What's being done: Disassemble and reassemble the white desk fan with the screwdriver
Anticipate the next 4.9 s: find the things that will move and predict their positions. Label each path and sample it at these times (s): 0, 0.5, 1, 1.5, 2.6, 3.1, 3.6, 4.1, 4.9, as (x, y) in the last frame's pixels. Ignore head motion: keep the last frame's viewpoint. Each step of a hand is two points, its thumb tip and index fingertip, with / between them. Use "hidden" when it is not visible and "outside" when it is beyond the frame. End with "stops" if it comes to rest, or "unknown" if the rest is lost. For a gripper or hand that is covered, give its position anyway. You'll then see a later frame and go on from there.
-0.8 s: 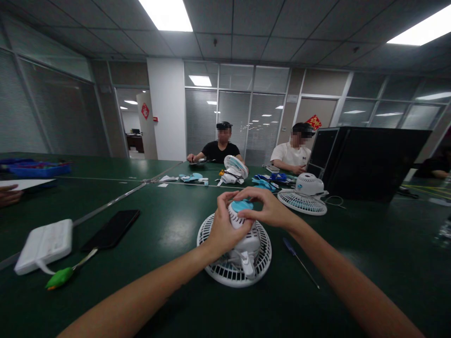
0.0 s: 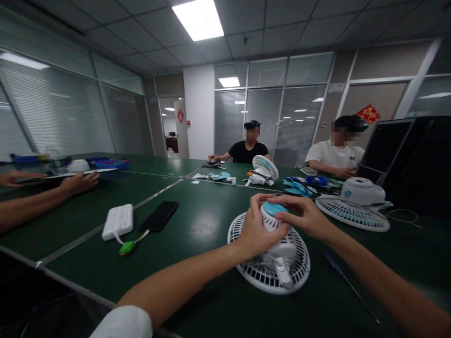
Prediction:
white desk fan: (271, 244) (271, 247) (270, 248) (270, 249) (269, 248) (270, 248) (270, 248) (269, 247) (386, 252)
round light blue cap: (275, 208) (275, 209) (275, 208) (275, 210) (279, 211) (276, 211) (275, 210) (277, 210) (406, 214)
left hand: (286, 225)/(270, 199) (285, 224)/(272, 198) (283, 224)/(269, 199) (286, 224)/(271, 199) (277, 210)/(280, 210) (269, 204)/(280, 208) (277, 214)/(283, 206) (274, 207)/(284, 199) (256, 228)/(258, 221)
right hand: (272, 215)/(265, 203) (272, 211)/(265, 203) (270, 216)/(269, 205) (273, 211)/(270, 206) (266, 227)/(276, 201) (266, 227)/(275, 201) (266, 227)/(274, 201) (266, 224)/(269, 203) (389, 215)/(396, 207)

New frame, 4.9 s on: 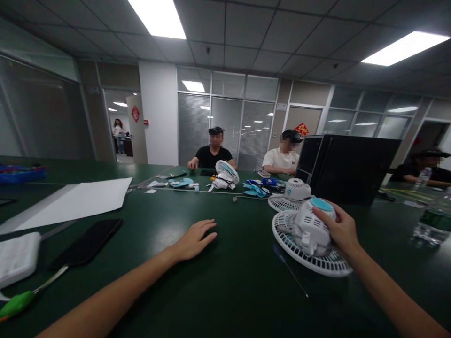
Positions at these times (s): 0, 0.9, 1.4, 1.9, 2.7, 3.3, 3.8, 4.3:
white desk fan: (311, 237) (324, 241) (325, 240) (325, 240) (325, 240) (324, 243) (322, 219) (335, 212)
round light blue cap: (321, 205) (327, 208) (333, 206) (340, 205) (250, 249) stops
left hand: (216, 234)/(218, 226) (211, 241)/(213, 233) stops
right hand: (312, 207)/(316, 200) (329, 204)/(336, 204) unknown

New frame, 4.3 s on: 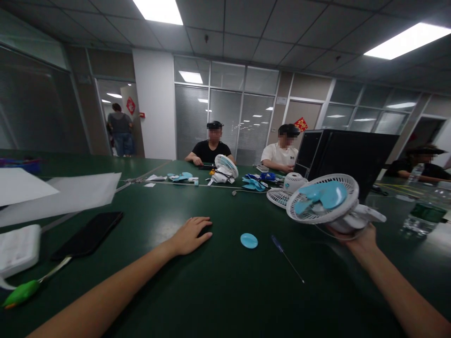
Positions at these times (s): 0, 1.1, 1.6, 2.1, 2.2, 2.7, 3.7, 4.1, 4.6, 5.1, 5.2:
white desk fan: (331, 205) (319, 205) (239, 252) (217, 265) (219, 267) (222, 265) stops
left hand: (211, 234)/(213, 225) (211, 234)/(213, 225) (205, 207)/(209, 207) (205, 205)/(216, 200) (214, 224)/(224, 205) (223, 236)/(230, 214) (226, 246)/(228, 209) (229, 241)/(229, 212) (231, 245)/(231, 212) (230, 246)/(229, 212) (232, 254)/(229, 212)
right hand: (362, 211)/(343, 197) (352, 207)/(323, 199) (258, 201)/(252, 178) (217, 234)/(210, 202) (236, 214)/(230, 194) (308, 236)/(307, 232) (232, 226)/(228, 228) (229, 229)/(230, 232) (238, 242)/(232, 237) (262, 231)/(252, 219) (262, 244)/(250, 227)

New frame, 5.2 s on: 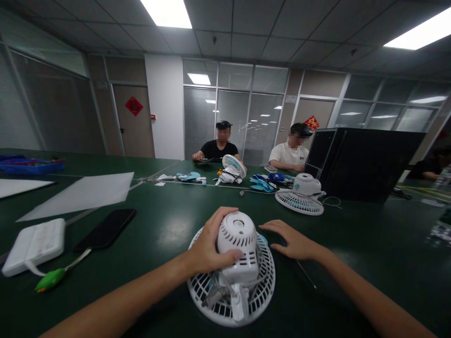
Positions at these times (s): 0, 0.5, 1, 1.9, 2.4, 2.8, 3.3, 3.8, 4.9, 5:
white desk fan: (234, 266) (238, 257) (244, 243) stops
round light blue cap: (264, 240) (266, 230) (261, 195) (251, 206) (249, 206) (251, 207) (250, 207) (249, 207) (248, 204) (248, 203)
left hand: (242, 254)/(238, 212) (245, 242)/(239, 207) (253, 228)/(243, 197) (254, 228)/(245, 202) stops
right hand: (271, 246)/(259, 228) (268, 237)/(263, 229) (264, 203)/(256, 190) (253, 215)/(245, 201) (247, 203)/(252, 209) (249, 205)/(250, 208) (244, 204)/(241, 203) (245, 201)/(238, 203) (240, 206)/(258, 207) (239, 205)/(257, 207)

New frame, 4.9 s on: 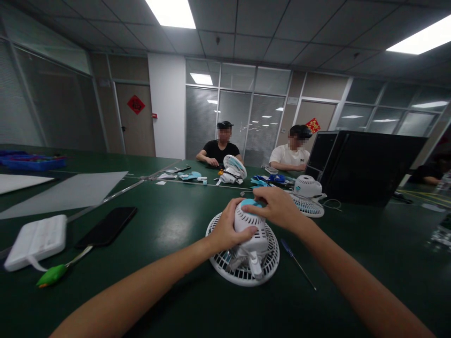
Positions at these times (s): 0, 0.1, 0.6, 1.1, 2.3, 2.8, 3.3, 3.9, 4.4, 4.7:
white desk fan: (246, 243) (246, 243) (245, 243) (245, 242) (354, 245) stops
round light blue cap: (251, 205) (251, 204) (250, 204) (251, 207) (362, 212) (363, 211) (368, 204) (309, 253) (314, 262) (314, 262)
left hand: (256, 229)/(247, 201) (255, 229)/(247, 201) (255, 229)/(248, 204) (255, 231)/(248, 202) (228, 233)/(229, 228) stops
right hand: (241, 206)/(259, 208) (240, 205)/(258, 208) (236, 199)/(256, 208) (242, 219)/(242, 199) (349, 212)/(364, 211) (350, 207)/(368, 220) (361, 195)/(365, 212) (304, 241)/(308, 253) (329, 224)/(332, 204) (332, 228)/(331, 205)

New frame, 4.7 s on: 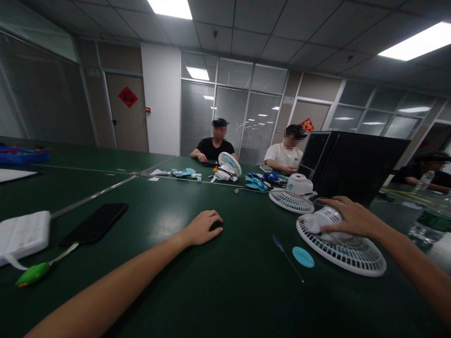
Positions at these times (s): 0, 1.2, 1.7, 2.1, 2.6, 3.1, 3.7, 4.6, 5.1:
white desk fan: (338, 238) (317, 212) (315, 212) (256, 220) (238, 232) (240, 233) stops
blue-handled screwdriver: (287, 256) (287, 256) (287, 256) (287, 256) (287, 256) (284, 252) (346, 211) (323, 236) (278, 198)
left hand: (222, 230)/(223, 225) (221, 230)/(223, 224) (222, 230)/(223, 225) (219, 216)/(220, 213) (216, 190)/(220, 190) (246, 229)/(232, 192) (244, 231)/(238, 196) stops
right hand: (320, 225)/(321, 203) (337, 214)/(318, 214) (344, 209)/(341, 213) (278, 185)/(273, 186) (248, 197)/(243, 181) (285, 262)/(293, 270) (344, 218)/(345, 217) (321, 239)/(323, 240) (268, 201)/(268, 198)

